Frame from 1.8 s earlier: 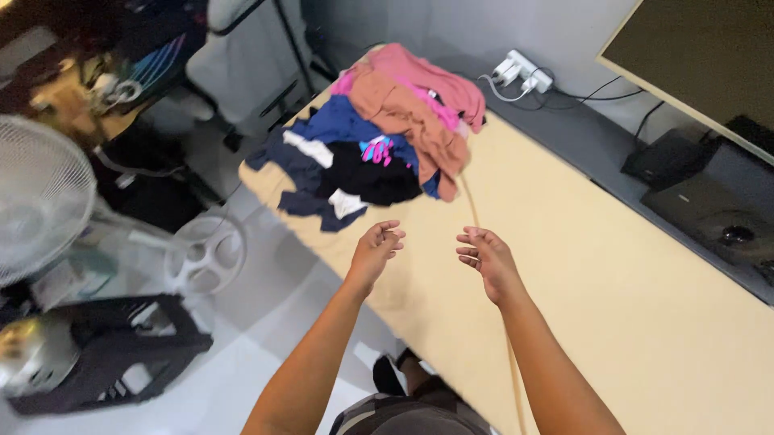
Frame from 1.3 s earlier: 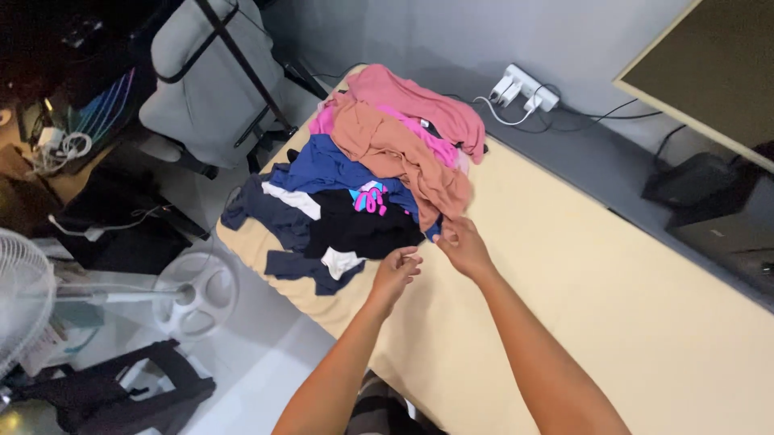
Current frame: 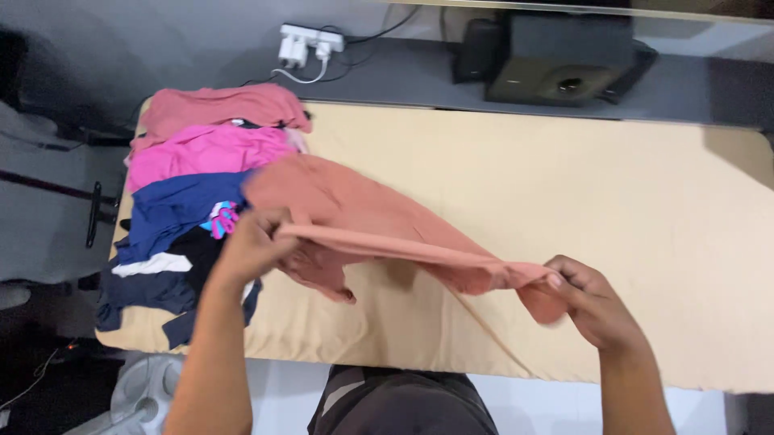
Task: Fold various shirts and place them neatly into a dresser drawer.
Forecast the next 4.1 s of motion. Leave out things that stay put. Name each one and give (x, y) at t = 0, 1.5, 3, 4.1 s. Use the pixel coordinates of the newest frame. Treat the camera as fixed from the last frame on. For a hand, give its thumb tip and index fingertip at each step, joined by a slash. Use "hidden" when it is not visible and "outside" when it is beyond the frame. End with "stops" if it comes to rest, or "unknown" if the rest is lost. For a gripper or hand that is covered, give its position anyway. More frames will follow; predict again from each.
salmon-orange shirt: (375, 224) (475, 245) (455, 209) (439, 239)
left hand: (294, 241)/(287, 243) (306, 263)/(310, 267) (341, 246)/(345, 236) (335, 268)/(346, 269)
right hand: (552, 276)/(543, 283) (621, 298)/(611, 291) (559, 259)/(557, 256) (542, 280)/(531, 281)

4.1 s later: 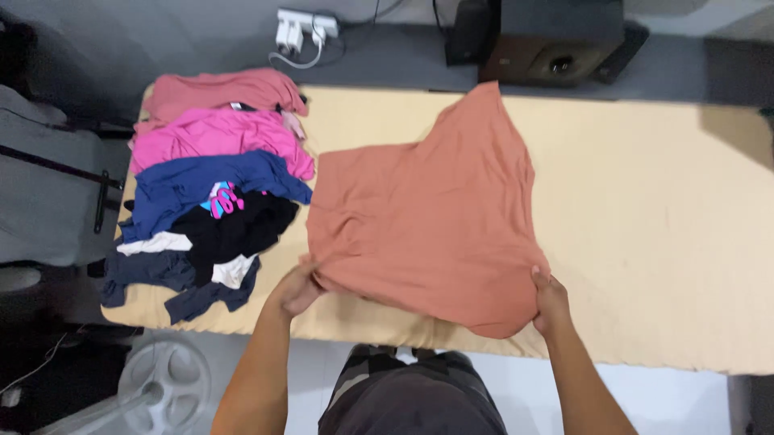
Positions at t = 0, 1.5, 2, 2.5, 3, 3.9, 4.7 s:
salmon-orange shirt: (429, 224) (427, 193) (447, 123) (428, 212) (433, 209) (419, 209) (416, 189)
left hand: (322, 253)/(335, 253) (332, 233)/(329, 228) (235, 147)/(230, 141) (324, 284)/(313, 262) (320, 255)/(311, 246) (351, 280)/(357, 257) (339, 156)/(338, 135)
right hand: (536, 266)/(526, 266) (517, 276)/(517, 271) (593, 191)/(623, 158) (533, 314)/(541, 291) (558, 279)/(554, 273) (508, 274)/(513, 252) (501, 155)/(514, 145)

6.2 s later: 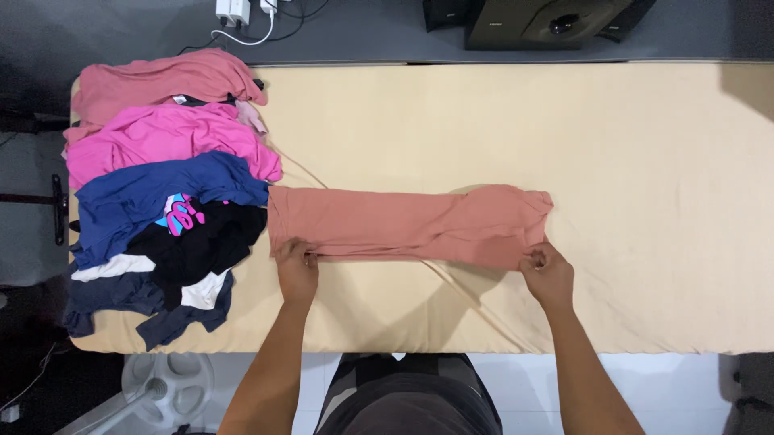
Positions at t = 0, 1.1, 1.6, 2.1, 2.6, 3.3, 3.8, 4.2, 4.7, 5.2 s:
salmon-orange shirt: (411, 225) (390, 234) (390, 237) (403, 229) (425, 226) (466, 245) (475, 228) (466, 221) (526, 233) (559, 265)
left hand: (311, 257)/(312, 247) (436, 234)/(432, 230) (431, 230)/(429, 227) (396, 211)/(395, 209) (318, 245)/(297, 244) (446, 263)/(426, 220) (447, 263)/(453, 239) (415, 231)/(382, 217) (523, 284)/(520, 255) (445, 215)/(510, 203)
right hand: (525, 259)/(530, 253) (515, 208)/(521, 210) (517, 220)/(522, 218) (445, 253)/(446, 225) (435, 250)/(448, 218) (491, 220)/(468, 217) (519, 223)/(520, 206) (531, 223)/(554, 199) (509, 229)/(498, 240) (624, 321)/(612, 295)

